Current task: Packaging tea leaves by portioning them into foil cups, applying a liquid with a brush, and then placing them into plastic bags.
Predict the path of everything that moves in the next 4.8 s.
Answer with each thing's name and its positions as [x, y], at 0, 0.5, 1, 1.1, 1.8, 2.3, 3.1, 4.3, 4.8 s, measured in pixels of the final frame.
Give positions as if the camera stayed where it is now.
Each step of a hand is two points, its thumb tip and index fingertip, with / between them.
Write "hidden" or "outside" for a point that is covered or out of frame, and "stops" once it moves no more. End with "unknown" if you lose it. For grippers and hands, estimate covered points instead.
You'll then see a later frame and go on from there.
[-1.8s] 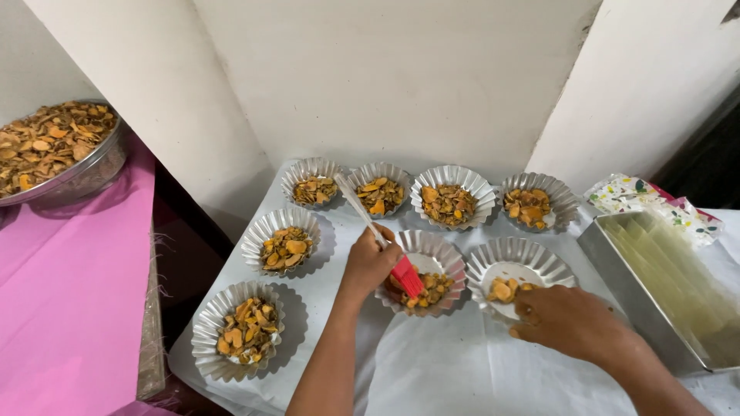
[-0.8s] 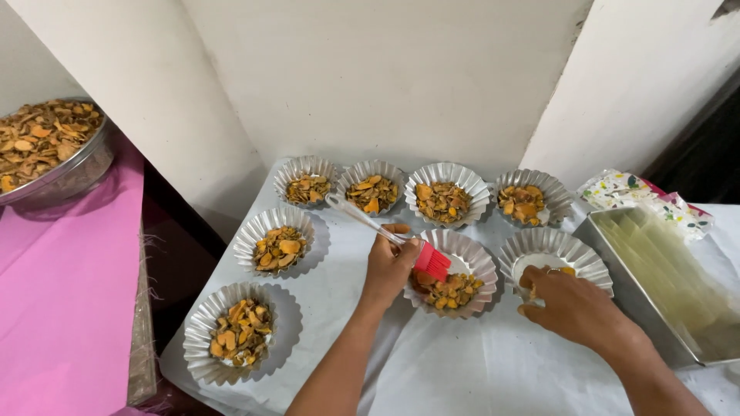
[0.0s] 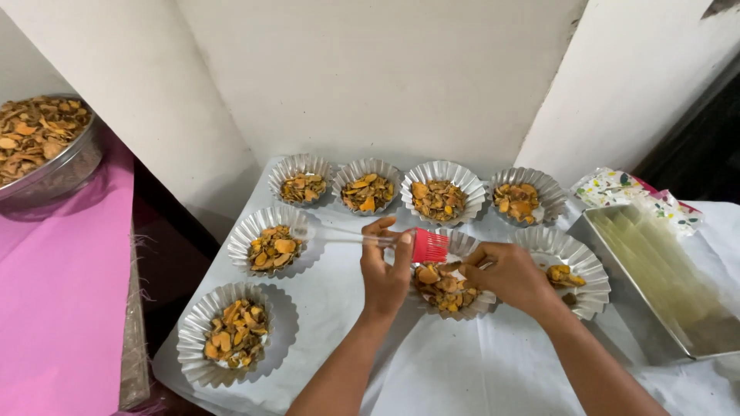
red silicone brush with clear handle: [376, 239] [391, 266] [378, 247] [368, 246] [383, 258] [369, 254] [377, 257] [372, 242] [370, 243]
left hand: [411, 239]/[400, 224] [433, 254]/[423, 243] [411, 242]/[399, 226] [405, 236]/[394, 224] [417, 248]/[406, 238] [406, 244]/[395, 233] [419, 250]/[410, 242] [408, 241]/[400, 232] [407, 239]/[400, 233]
right hand: [462, 273]/[465, 273] [460, 258]/[464, 265] [525, 262]/[536, 260] [481, 264]/[486, 261] [460, 242]/[450, 245] [508, 265]/[519, 251] [454, 265]/[450, 261] [464, 291]/[463, 266] [455, 271]/[448, 259]

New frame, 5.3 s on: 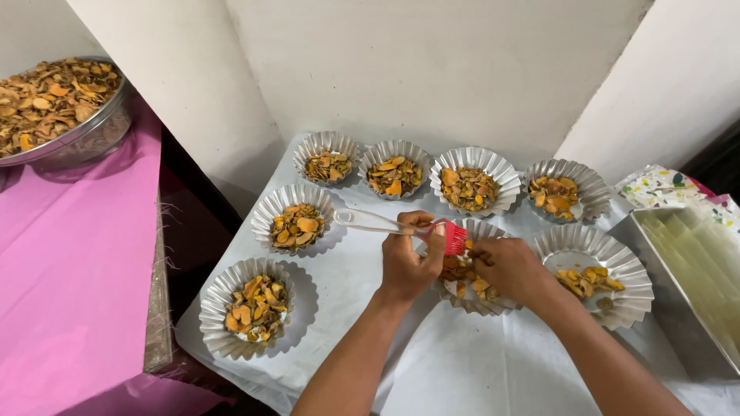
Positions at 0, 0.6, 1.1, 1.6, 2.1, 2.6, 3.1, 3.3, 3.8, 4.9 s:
red silicone brush with clear handle: [401, 228] [403, 232] [403, 232] [426, 240] [406, 228] [394, 226] [399, 228] [410, 235] [419, 234] [402, 230]
left hand: [440, 228]/[433, 222] [439, 233]/[432, 225] [441, 232]/[434, 225] [457, 244]/[452, 238] [445, 234]/[438, 226] [438, 226]/[430, 220] [441, 226]/[432, 220] [456, 237]/[448, 230] [460, 241]/[453, 233] [445, 230]/[437, 223]
right hand: [477, 264]/[473, 255] [581, 271]/[589, 284] [479, 291]/[476, 276] [489, 251]/[481, 251] [543, 257]/[537, 249] [478, 259]/[478, 253] [469, 272]/[472, 259] [485, 259]/[478, 245] [504, 262]/[495, 252] [483, 264]/[475, 255]

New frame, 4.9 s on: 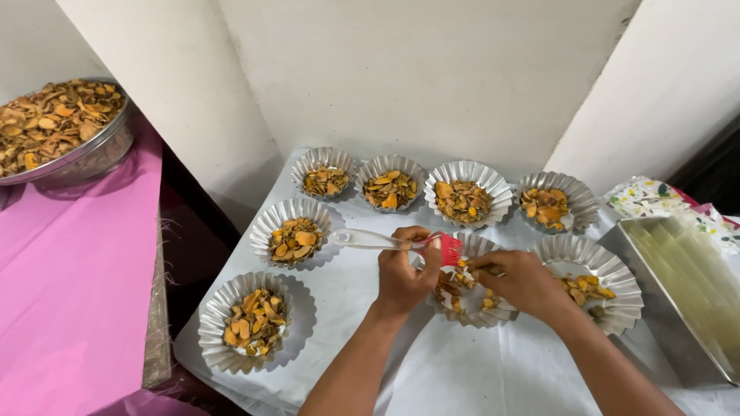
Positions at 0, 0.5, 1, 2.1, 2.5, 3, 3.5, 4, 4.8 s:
red silicone brush with clear handle: [398, 244] [404, 266] [403, 248] [399, 243] [395, 242] [396, 241] [404, 241] [403, 240] [409, 244]
left hand: [439, 243]/[431, 237] [456, 259]/[447, 255] [440, 247]/[434, 241] [443, 248]/[435, 244] [437, 241]/[428, 237] [438, 241]/[431, 238] [441, 242]/[435, 236] [440, 243]/[432, 237] [446, 243]/[441, 237]
right hand: [477, 276]/[470, 267] [485, 266]/[476, 262] [558, 283]/[557, 273] [485, 271]/[483, 264] [522, 264]/[518, 254] [518, 281]/[517, 265] [467, 289]/[464, 285] [475, 264]/[469, 254] [569, 269]/[565, 255]

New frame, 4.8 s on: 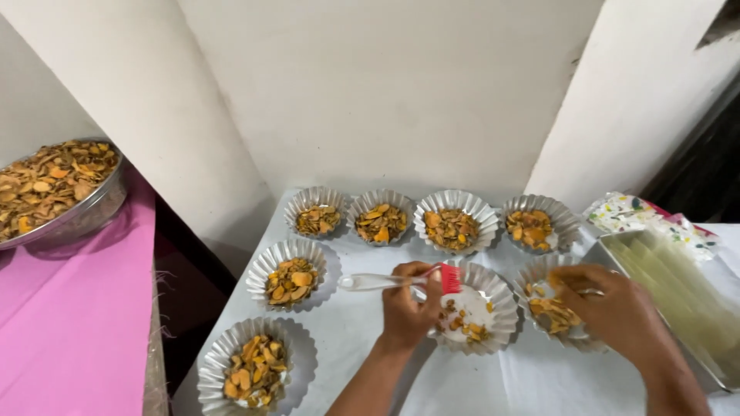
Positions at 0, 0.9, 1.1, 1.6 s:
red silicone brush with clear handle: [401, 281] [385, 277] [391, 267] [398, 267]
left hand: [437, 278]/[432, 271] [422, 268]/[412, 265] [424, 266]/[415, 258] [428, 270]/[421, 259]
right hand: [557, 293]/[552, 279] [476, 323]/[462, 309] [480, 337]/[467, 308] [464, 310]/[451, 295]

